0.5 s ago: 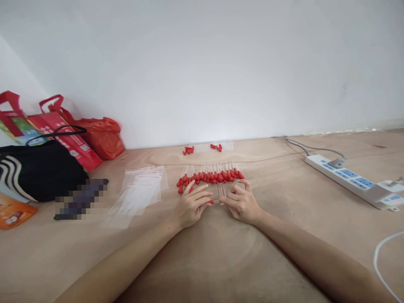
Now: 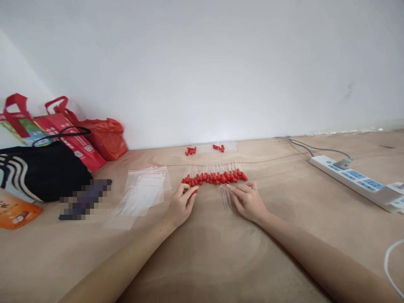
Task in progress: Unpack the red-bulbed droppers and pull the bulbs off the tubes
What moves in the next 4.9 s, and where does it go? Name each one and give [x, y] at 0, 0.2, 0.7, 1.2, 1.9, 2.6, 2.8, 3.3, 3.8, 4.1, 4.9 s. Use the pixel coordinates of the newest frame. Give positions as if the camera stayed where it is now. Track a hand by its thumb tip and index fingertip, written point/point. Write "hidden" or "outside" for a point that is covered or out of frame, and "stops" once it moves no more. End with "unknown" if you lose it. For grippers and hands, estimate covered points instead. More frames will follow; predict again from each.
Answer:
red rubber dropper bulb: hidden hidden hidden [199, 178] [209, 195] [211, 201] [212, 203] [214, 205] [196, 195] [180, 185] [184, 191]
clear glass dropper tube: hidden hidden hidden hidden [222, 194] [222, 200] [222, 201] [222, 204] [231, 199] [231, 185] hidden
left hand: [195, 195]/[199, 189] [195, 190]/[196, 188] [203, 188]/[199, 186] [206, 176]/[204, 176] [204, 197]/[207, 195] [213, 206]/[217, 194] [216, 205]/[217, 201] [213, 205]/[216, 206] [200, 198]/[203, 198] [181, 187]/[183, 181] [191, 192]/[188, 187]
right hand: [234, 193]/[226, 189] [239, 192]/[235, 192] [230, 196]/[226, 194] [225, 198]/[226, 192] [226, 200]/[224, 186] [226, 201]/[220, 199] [227, 202]/[220, 201] [229, 203]/[224, 204] [234, 199]/[231, 198] [238, 192]/[232, 186] [229, 199]/[229, 191]

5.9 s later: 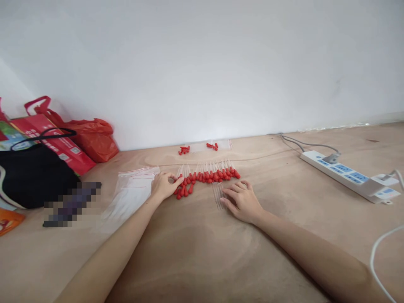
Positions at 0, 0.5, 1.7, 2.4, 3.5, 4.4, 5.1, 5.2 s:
red rubber dropper bulb: [177, 179] [179, 173] [206, 207] [205, 210] [171, 189] [175, 192] hidden hidden
clear glass dropper tube: [181, 170] [184, 162] [215, 207] [215, 210] [232, 184] hidden hidden hidden
red rubber dropper bulb: hidden hidden hidden hidden hidden [176, 182] [191, 188] [199, 198]
clear glass dropper tube: hidden hidden hidden hidden hidden hidden [204, 185] [213, 199]
left hand: [183, 178]/[176, 181] [178, 177]/[177, 180] [207, 209]/[212, 204] [204, 209]/[209, 209] [167, 189]/[170, 183] [175, 181]/[174, 186] [188, 189]/[188, 189] [195, 198]/[195, 198]
right hand: [222, 199]/[222, 194] [225, 195]/[223, 185] [216, 208]/[212, 207] [218, 210]/[215, 210] [237, 189]/[231, 186] [227, 190]/[224, 189] [227, 192]/[226, 176] [223, 199]/[221, 182]

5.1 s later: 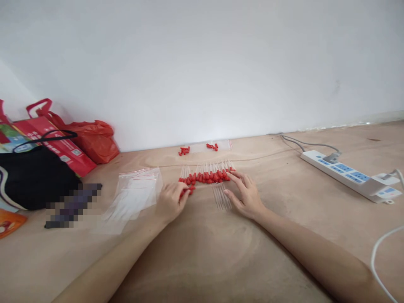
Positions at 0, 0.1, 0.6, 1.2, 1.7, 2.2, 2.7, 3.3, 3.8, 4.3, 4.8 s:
red rubber dropper bulb: [191, 189] [199, 199] [204, 202] [206, 207] [205, 208] [198, 204] [177, 187] hidden hidden hidden hidden
clear glass dropper tube: [204, 186] [213, 200] [215, 201] [215, 207] [214, 207] [215, 202] [229, 185] hidden hidden hidden hidden
red rubber dropper bulb: hidden hidden hidden hidden hidden hidden hidden hidden [188, 176] [186, 182] [203, 195]
clear glass dropper tube: hidden hidden hidden hidden hidden hidden hidden hidden hidden [192, 170] [211, 180]
left hand: [188, 190]/[188, 190] [195, 199]/[195, 199] [205, 206]/[205, 201] [204, 207]/[206, 209] [202, 207]/[206, 210] [194, 205]/[198, 208] [180, 188]/[180, 179] [189, 181]/[186, 179] [195, 175]/[191, 179] [185, 185]/[184, 188] [200, 197]/[201, 197]
right hand: [227, 192]/[226, 176] [223, 199]/[221, 183] [218, 204]/[214, 201] [219, 208]/[218, 207] [219, 209]/[217, 207] [224, 204]/[221, 203] [235, 190]/[230, 187] [228, 194]/[226, 191] [231, 193]/[229, 193] [228, 196]/[225, 194] [218, 210]/[225, 203]

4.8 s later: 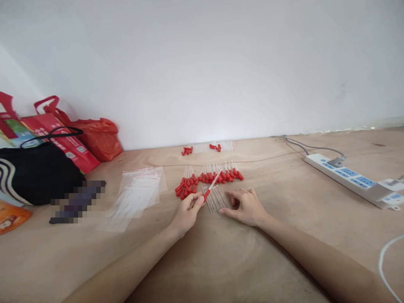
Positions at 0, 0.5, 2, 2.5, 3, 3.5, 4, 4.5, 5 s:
red rubber dropper bulb: [206, 195] [211, 191] [197, 203] [172, 184] [170, 186] [172, 186] stops
clear glass dropper tube: [215, 180] [220, 178] [223, 204] [226, 191] hidden hidden hidden hidden hidden
red rubber dropper bulb: hidden hidden hidden hidden hidden hidden [181, 180] [177, 172] [206, 205]
clear glass dropper tube: hidden hidden hidden hidden hidden hidden hidden [181, 158] [216, 205]
left hand: [204, 197]/[205, 197] [209, 193]/[209, 194] [197, 206]/[202, 208] [173, 185]/[170, 180] [173, 186]/[174, 186] [175, 186]/[175, 184] [185, 178]/[179, 184] [176, 171]/[176, 175] [206, 208]/[206, 208]
right hand: [221, 211]/[229, 204] [220, 208]/[226, 207] [228, 205]/[226, 208] [231, 195]/[229, 196] [220, 202]/[222, 199] [224, 202]/[221, 198] [223, 204]/[216, 194] [226, 199]/[222, 189] [218, 209]/[214, 202]

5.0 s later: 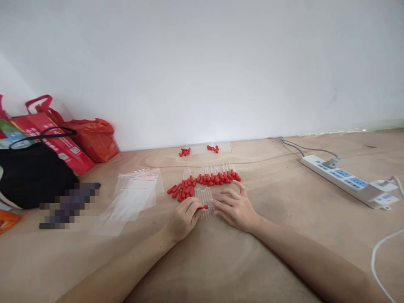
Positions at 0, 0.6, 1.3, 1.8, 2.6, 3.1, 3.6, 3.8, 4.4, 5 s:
red rubber dropper bulb: [204, 207] [205, 213] [177, 201] [174, 191] hidden hidden hidden hidden hidden hidden
clear glass dropper tube: [213, 207] [213, 213] [216, 196] [215, 195] hidden hidden hidden hidden hidden hidden
red rubber dropper bulb: hidden hidden hidden hidden [181, 181] [177, 171] [202, 204] [203, 204] [202, 211] [174, 182]
clear glass dropper tube: hidden hidden hidden hidden hidden [183, 159] [212, 203] [212, 204] [211, 211] [220, 193]
left hand: [204, 210]/[203, 210] [207, 212]/[206, 214] [177, 200]/[182, 195] [179, 191]/[176, 188] [186, 180]/[180, 184] [181, 169]/[182, 173] [206, 205]/[204, 205] [206, 207]/[206, 201] [200, 210]/[200, 213] [174, 185]/[172, 179]
right hand: [216, 211]/[211, 204] [217, 211]/[215, 212] [224, 199]/[219, 195] [221, 198]/[219, 198] [213, 208]/[213, 195] [221, 198]/[220, 181] [217, 205]/[213, 201] [218, 205]/[214, 204] [219, 210]/[217, 211] [223, 195]/[220, 193]

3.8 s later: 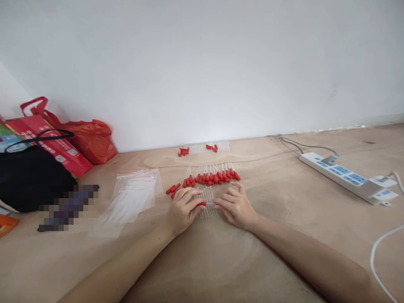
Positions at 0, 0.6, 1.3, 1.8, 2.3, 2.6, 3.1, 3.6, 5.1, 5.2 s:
red rubber dropper bulb: [202, 204] [201, 211] [173, 182] [174, 188] hidden hidden hidden hidden hidden hidden
clear glass dropper tube: [211, 204] [210, 211] [219, 192] hidden hidden hidden hidden hidden hidden hidden
red rubber dropper bulb: hidden hidden [185, 182] [185, 182] [184, 181] [178, 169] [201, 205] [205, 208] [174, 187] hidden
clear glass dropper tube: hidden hidden [187, 172] [187, 172] [187, 171] [185, 157] [212, 204] [213, 207] [215, 200] hidden
left hand: [205, 207]/[205, 201] [199, 210]/[200, 213] [173, 186]/[170, 180] [181, 180]/[175, 181] [186, 177]/[181, 180] [181, 168]/[181, 172] [207, 206]/[204, 205] [207, 210]/[208, 208] [178, 183]/[176, 181] [182, 181]/[179, 183]
right hand: [218, 205]/[213, 204] [219, 210]/[216, 211] [222, 195]/[219, 193] [214, 210]/[213, 198] [216, 205]/[216, 195] [220, 200]/[217, 187] [216, 207]/[211, 196] [217, 208]/[214, 207] [218, 199]/[218, 195] [218, 200]/[216, 196]

